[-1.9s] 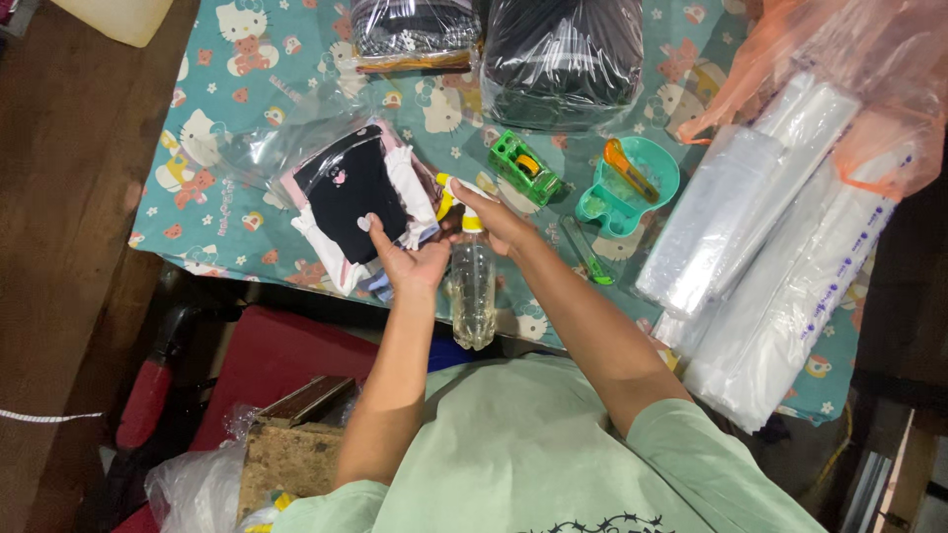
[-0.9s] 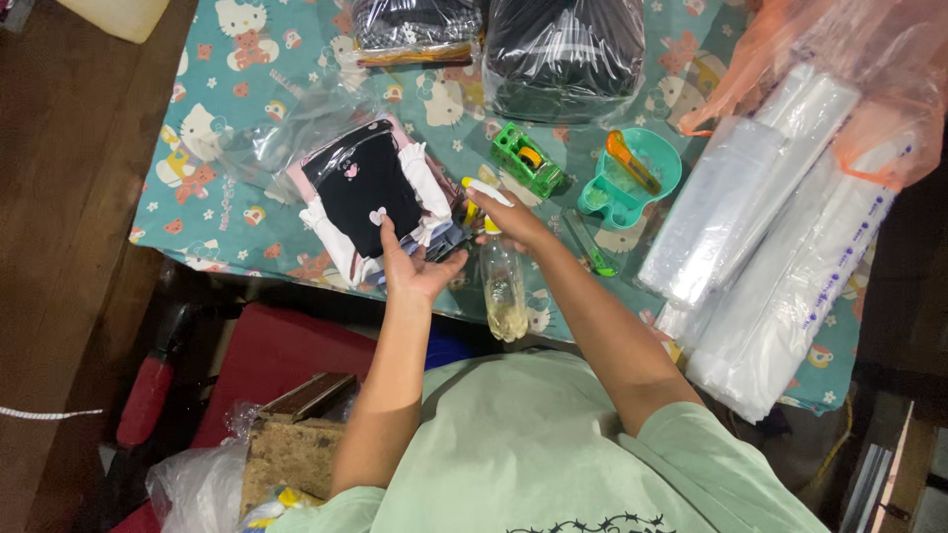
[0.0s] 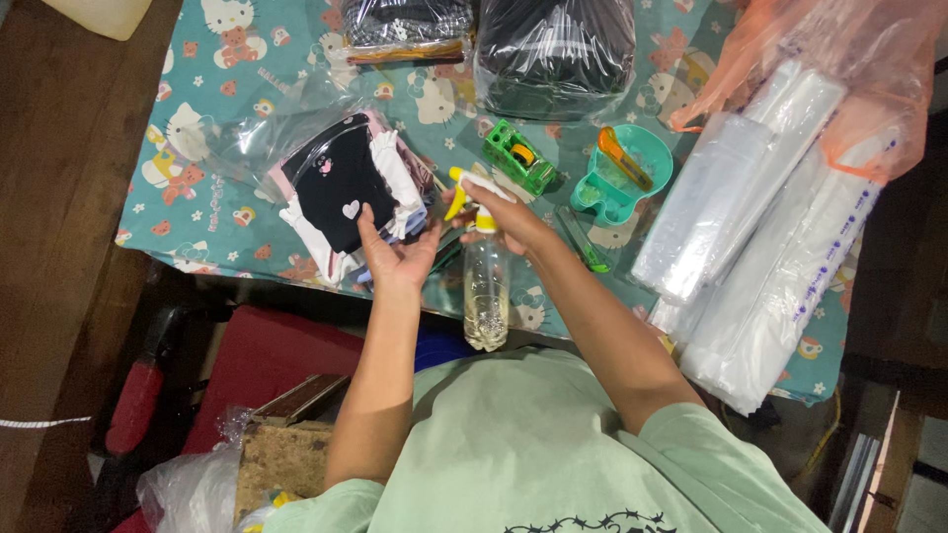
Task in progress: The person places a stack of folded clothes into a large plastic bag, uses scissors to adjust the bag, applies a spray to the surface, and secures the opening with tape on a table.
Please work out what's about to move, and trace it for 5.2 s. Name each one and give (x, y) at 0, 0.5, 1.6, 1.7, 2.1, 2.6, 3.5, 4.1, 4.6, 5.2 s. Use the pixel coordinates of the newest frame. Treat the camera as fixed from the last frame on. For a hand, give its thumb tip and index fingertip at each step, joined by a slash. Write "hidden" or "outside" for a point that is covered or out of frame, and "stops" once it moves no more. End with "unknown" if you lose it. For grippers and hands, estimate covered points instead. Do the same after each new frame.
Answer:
clear spray bottle with white and yellow trigger: (486, 262) (502, 284) (508, 293) (507, 292) (490, 273) (478, 269) (485, 276) (503, 282) (499, 270) (487, 261)
left hand: (365, 207)/(405, 200) (376, 208)/(418, 207) (373, 204)/(414, 203) (376, 207)/(417, 205) (389, 212)/(428, 216) (373, 205)/(417, 198) (383, 216)/(426, 214) (360, 209)/(405, 200) (385, 216)/(425, 211) (384, 216)/(427, 218)
right hand: (469, 183)/(452, 188) (480, 220)/(470, 222) (470, 233)/(466, 244) (473, 230)/(466, 234) (471, 201)/(462, 207) (466, 193)/(450, 198) (461, 205)/(453, 207) (466, 220)/(463, 228) (475, 201)/(472, 202) (459, 193)/(458, 200)

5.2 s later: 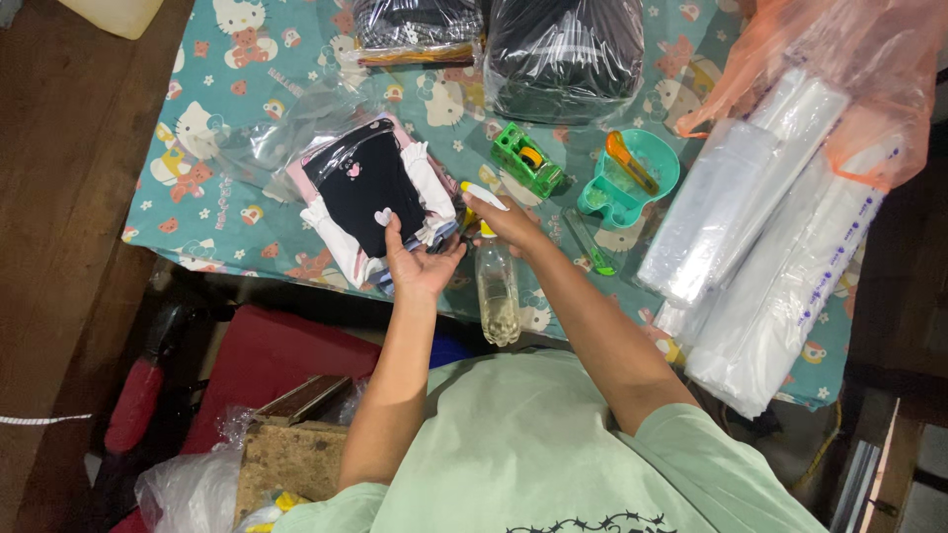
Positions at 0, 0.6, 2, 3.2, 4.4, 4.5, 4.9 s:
clear spray bottle with white and yellow trigger: (493, 265) (509, 290) (485, 267) (482, 341) (475, 339) stops
left hand: (392, 218)/(433, 221) (376, 212)/(409, 202) (377, 215)/(414, 207) (401, 282)/(384, 274) (391, 275)/(384, 278) (389, 272)/(382, 275) (383, 265)/(378, 265)
right hand: (467, 196)/(465, 203) (473, 234)/(469, 237) (469, 195)/(463, 195) (462, 324)/(457, 314) (451, 303)/(456, 306) (451, 305)/(454, 299) (438, 315)/(445, 312)

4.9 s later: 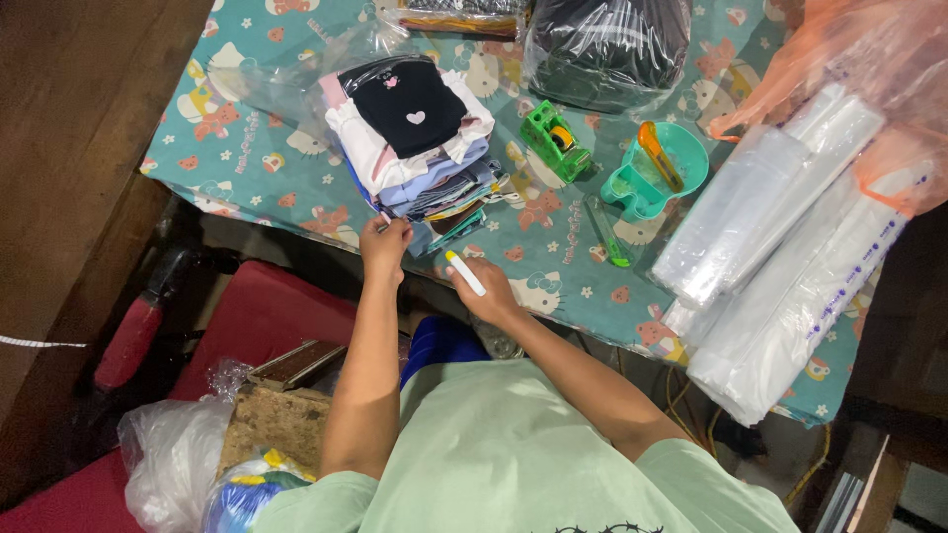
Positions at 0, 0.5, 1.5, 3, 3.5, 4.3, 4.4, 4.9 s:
clear spray bottle with white and yellow trigger: (481, 302) (485, 300) (485, 293) (484, 294) (480, 284) stops
left hand: (402, 219)/(396, 218) (398, 218)/(393, 219) (385, 236)/(389, 237) (389, 227)/(376, 222) (385, 215)/(366, 211) (394, 231)/(398, 230) (392, 226)/(397, 219) (391, 221)/(395, 225)
right hand: (452, 271)/(458, 271) (458, 260)/(460, 258) (458, 260)/(462, 255) (453, 261)/(457, 256) (447, 245)/(456, 249) (452, 251)/(460, 255) (447, 254)/(456, 254) (453, 242)/(460, 245)

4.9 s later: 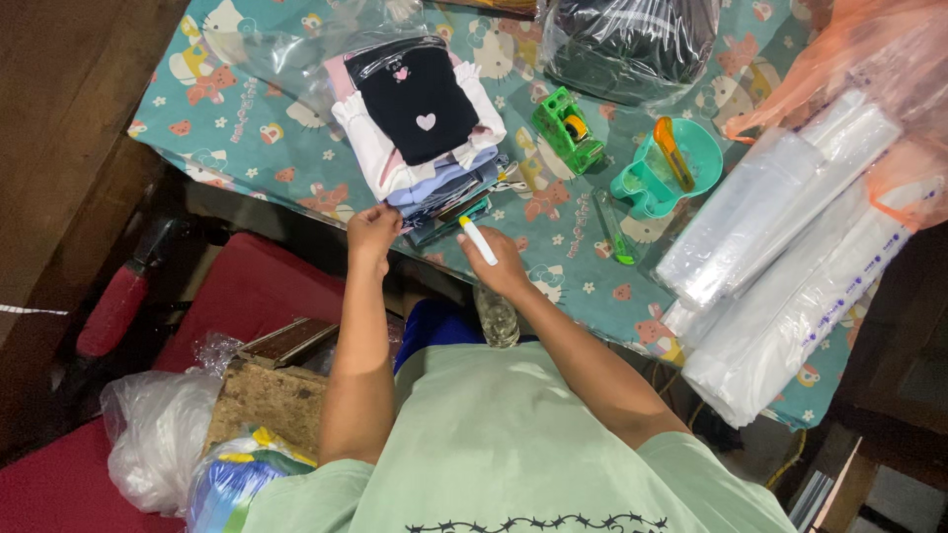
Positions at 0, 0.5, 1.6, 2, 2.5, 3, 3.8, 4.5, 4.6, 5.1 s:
clear spray bottle with white and yellow trigger: (489, 281) (488, 283) (483, 279) (480, 283) (519, 285) (519, 284) (670, 102) (653, 101) stops
stack of folded clothes with black top: (422, 127) (421, 132) (416, 135) (420, 138) (438, 144) (439, 131) (439, 131) (439, 131) (439, 131) (440, 151)
clear empty plastic bag: (323, 46) (323, 46) (323, 46) (323, 46) (319, 129) (317, 148) (310, 141) (263, 91) (246, 94) (211, 58)
left hand: (395, 211)/(399, 214) (402, 221)/(402, 220) (365, 223)/(361, 211) (394, 221)/(388, 212) (470, 244)/(464, 238) (434, 269)/(441, 277) (343, 202)/(358, 195) (258, 118)/(254, 121) (225, 111)/(222, 116) (365, 167)/(359, 160)
right hand: (461, 238)/(468, 242) (457, 245)/(465, 249) (450, 256)/(462, 250) (442, 250)/(451, 247) (485, 250)/(492, 248) (481, 244)/(490, 240) (690, 17)/(699, 22) (638, 104)/(704, 83) (620, 138)/(664, 119) (520, 171)/(515, 183)

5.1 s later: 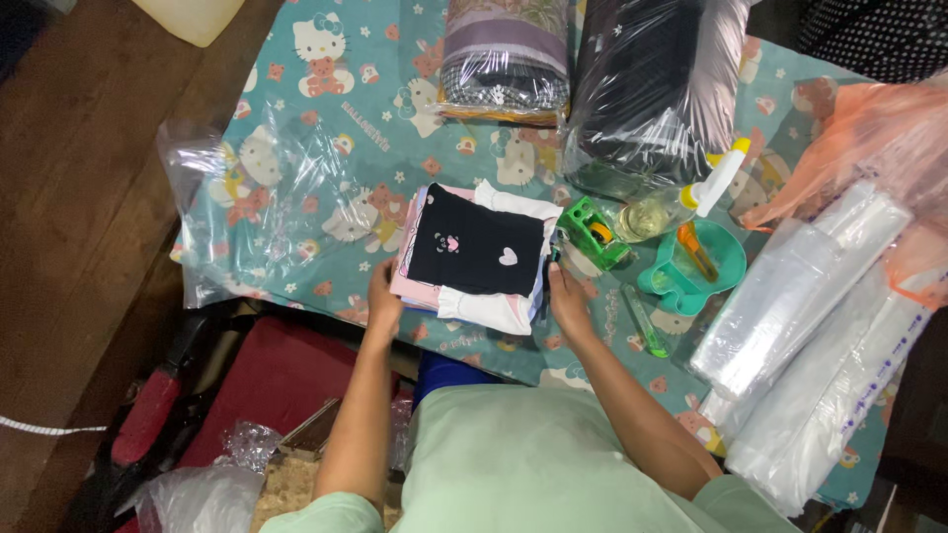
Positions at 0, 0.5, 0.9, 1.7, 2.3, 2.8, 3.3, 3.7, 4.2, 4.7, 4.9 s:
clear spray bottle with white and yellow trigger: (677, 203) (677, 203) (677, 203) (675, 183) (616, 331) (554, 367) (543, 373) (540, 368) stops
stack of folded clothes with black top: (477, 255) (464, 250) (454, 244) (462, 232) (462, 232) (462, 232) (466, 231) (464, 234) (465, 230) stops
left hand: (402, 268)/(395, 260) (415, 312)/(412, 311) (499, 322)/(495, 322) (506, 221)/(495, 174) (456, 189)/(459, 162) (467, 276)/(478, 223) (478, 277)/(489, 235) (475, 276)/(486, 228) (483, 279)/(489, 230) (480, 297)/(493, 235) (479, 281)/(491, 227)
right hand: (554, 265)/(548, 274) (520, 227)/(525, 221) (469, 155)/(469, 158) (671, 158)/(745, 140) (590, 317)/(587, 292) (528, 352)/(525, 331) (514, 361)/(516, 340) (514, 347)/(519, 334) stops

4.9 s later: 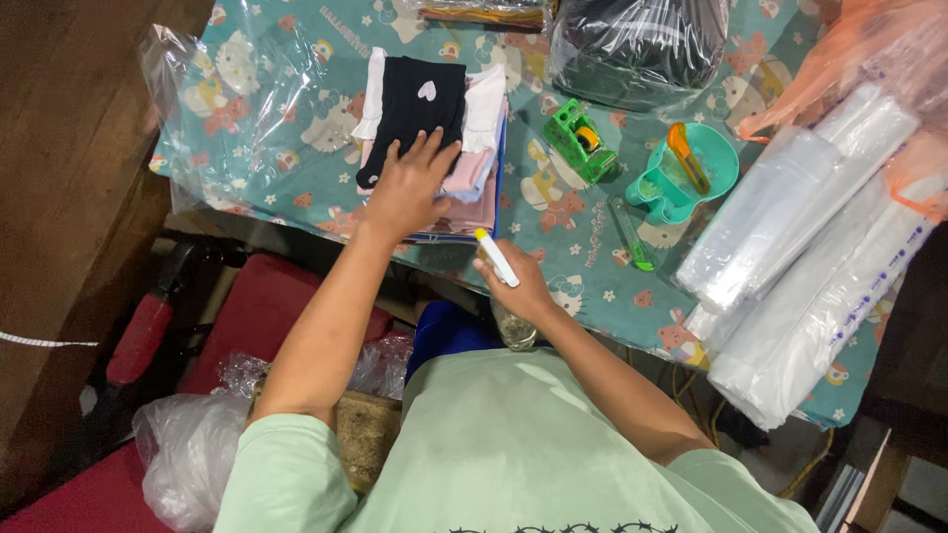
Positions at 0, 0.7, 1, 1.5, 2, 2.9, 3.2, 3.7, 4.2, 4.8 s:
clear spray bottle with white and yellow trigger: (507, 289) (513, 292) (512, 293) (514, 286) (504, 268) (512, 295) stops
left hand: (445, 204)/(454, 143) (444, 220)/(462, 147) (442, 214)/(458, 148) (456, 248)/(465, 157) (440, 206)/(444, 136) (447, 214)/(455, 135) (455, 239)/(462, 163) (440, 221)/(464, 159) (452, 246)/(455, 210) (444, 236)/(455, 201)
right hand: (476, 263)/(483, 252) (486, 263)/(490, 256) (484, 265)/(487, 258) (496, 252)/(496, 243) (489, 236)/(483, 222) (480, 264)/(484, 256) (492, 258)/(494, 254) (470, 269)/(476, 263) (489, 257)/(494, 245) (484, 265)/(488, 256)

